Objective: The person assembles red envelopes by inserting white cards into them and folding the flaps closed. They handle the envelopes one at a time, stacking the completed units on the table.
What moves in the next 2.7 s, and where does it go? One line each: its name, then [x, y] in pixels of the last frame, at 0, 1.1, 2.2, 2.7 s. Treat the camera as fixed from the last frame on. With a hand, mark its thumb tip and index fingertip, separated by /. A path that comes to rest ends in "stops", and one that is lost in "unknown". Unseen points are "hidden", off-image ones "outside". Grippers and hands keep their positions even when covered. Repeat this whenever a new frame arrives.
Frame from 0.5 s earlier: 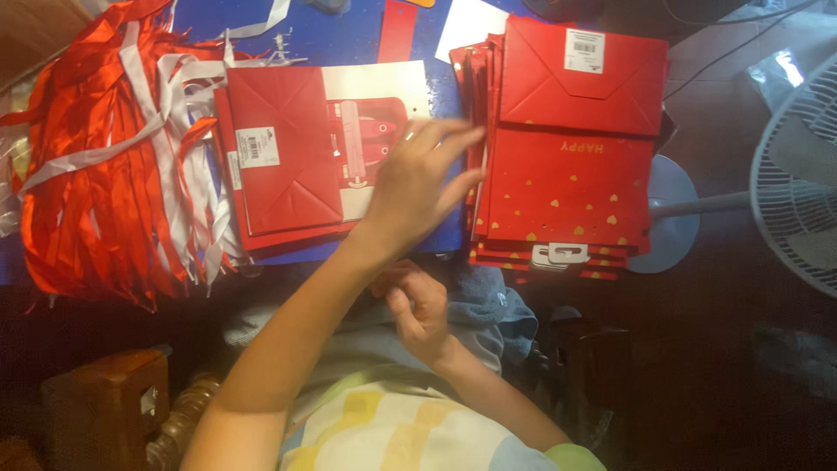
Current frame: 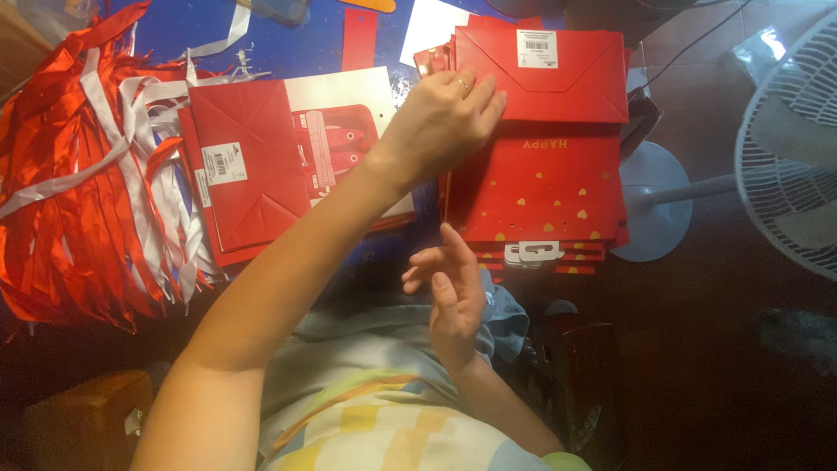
red paper gift bag with gold hearts and HAPPY lettering: [539, 136] [319, 162] [330, 166] [336, 167]
left hand: [483, 109]/[495, 89] [315, 217]/[317, 192] [342, 220]/[301, 183] [345, 223]/[307, 195]
right hand: [438, 277]/[444, 232] [460, 268]/[451, 266] [370, 167]/[359, 169] [362, 162]/[355, 176]

